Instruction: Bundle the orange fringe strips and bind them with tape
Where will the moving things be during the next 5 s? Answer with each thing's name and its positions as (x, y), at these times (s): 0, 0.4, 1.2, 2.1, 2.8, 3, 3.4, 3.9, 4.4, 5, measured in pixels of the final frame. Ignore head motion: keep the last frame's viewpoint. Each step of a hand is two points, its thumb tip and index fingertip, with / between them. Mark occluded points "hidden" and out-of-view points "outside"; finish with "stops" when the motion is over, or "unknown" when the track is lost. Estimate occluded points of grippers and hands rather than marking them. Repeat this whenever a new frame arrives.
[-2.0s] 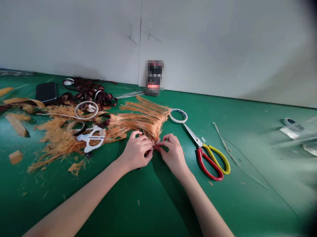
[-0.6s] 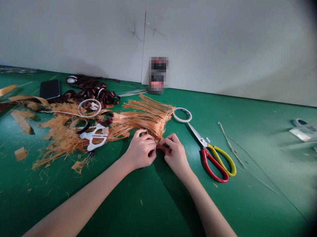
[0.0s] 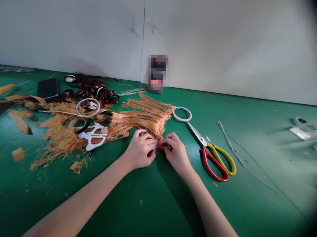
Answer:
small white tape piece: hidden hidden (177, 138) (159, 140) (161, 148) (162, 146) (173, 140) (170, 137) (164, 140) (170, 135)
left hand: (154, 148)/(156, 151) (155, 148)/(156, 151) (154, 149)/(155, 151) (154, 142)/(152, 136) (154, 148)/(155, 152) (156, 147)/(158, 148) (160, 149)/(162, 143) (159, 150)/(162, 146) (156, 148)/(157, 145) (158, 151)/(159, 149)
right hand: (163, 145)/(158, 146) (166, 147)/(159, 149) (176, 137)/(178, 140) (170, 143)/(162, 143) (170, 148)/(166, 144) (171, 145)/(164, 144) (174, 139)/(175, 142) (173, 136)/(171, 138) (167, 141)/(166, 142) (170, 137)/(171, 138)

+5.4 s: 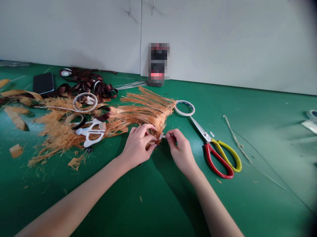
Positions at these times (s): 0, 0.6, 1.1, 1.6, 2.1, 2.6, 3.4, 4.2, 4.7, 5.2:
left hand: (155, 143)/(156, 142) (151, 147)/(155, 148) (152, 147)/(154, 149) (153, 147)/(155, 149) (152, 147)/(155, 149) (150, 146)/(157, 144) (153, 143)/(156, 144) (152, 143)/(154, 145) (153, 143)/(154, 145) (153, 143)/(156, 142)
right hand: (168, 134)/(166, 138) (171, 138)/(166, 138) (165, 141)/(158, 142) (163, 140)/(162, 142) (163, 139)/(163, 139) (171, 135)/(169, 133) (162, 141)/(160, 142) (162, 142)/(161, 147) (158, 141)/(160, 148) (161, 139)/(160, 142)

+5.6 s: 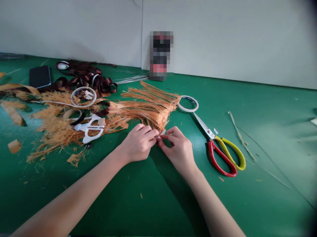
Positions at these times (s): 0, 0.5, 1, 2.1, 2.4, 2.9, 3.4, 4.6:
left hand: (154, 140)/(156, 140) (155, 140)/(157, 140) (155, 142)/(158, 140) (155, 136)/(157, 136) (154, 135)/(158, 134) (152, 139)/(160, 137) (153, 142)/(161, 139) (150, 142)/(156, 142)
right hand: (161, 138)/(160, 138) (163, 137)/(161, 140) (170, 131)/(169, 135) (170, 136)/(164, 135) (161, 140)/(154, 139) (175, 133)/(174, 124) (173, 132)/(171, 130) (160, 139)/(159, 133)

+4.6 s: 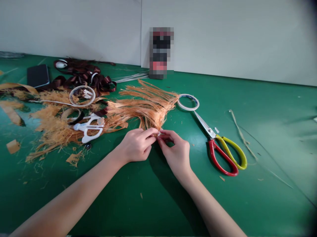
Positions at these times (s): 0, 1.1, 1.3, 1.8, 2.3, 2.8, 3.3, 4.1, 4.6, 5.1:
right hand: (160, 139)/(159, 132) (161, 134)/(164, 135) (164, 136)/(163, 135) (162, 138)/(157, 134) (161, 136)/(157, 134) (162, 136)/(158, 135) (163, 137)/(157, 137) (163, 136)/(156, 139) (163, 139)/(158, 138) (164, 145)/(157, 138)

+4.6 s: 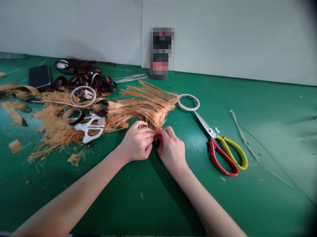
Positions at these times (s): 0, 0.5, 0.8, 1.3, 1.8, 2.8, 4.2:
left hand: (151, 139)/(157, 142) (151, 140)/(156, 143) (151, 139)/(156, 142) (151, 140)/(157, 142) (151, 140)/(157, 141) (156, 137)/(159, 136) (150, 140)/(151, 143)
right hand: (163, 140)/(158, 138) (164, 145)/(158, 138) (165, 140)/(159, 140) (164, 138)/(157, 138) (168, 141)/(160, 140) (168, 131)/(167, 130) (159, 138)/(156, 138)

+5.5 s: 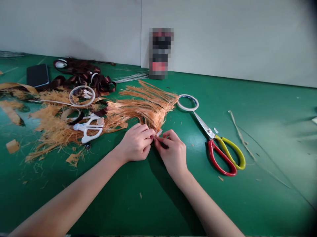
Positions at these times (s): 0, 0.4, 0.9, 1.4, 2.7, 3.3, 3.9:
left hand: (150, 140)/(150, 145) (150, 140)/(149, 146) (150, 140)/(147, 146) (150, 140)/(149, 146) (154, 139)/(153, 137) (153, 139)/(157, 140) (153, 142)/(156, 137)
right hand: (157, 138)/(153, 140) (155, 138)/(155, 143) (154, 139)/(154, 144) (160, 137)/(158, 141) (166, 132)/(164, 136) (165, 134)/(161, 140) (160, 137)/(158, 142)

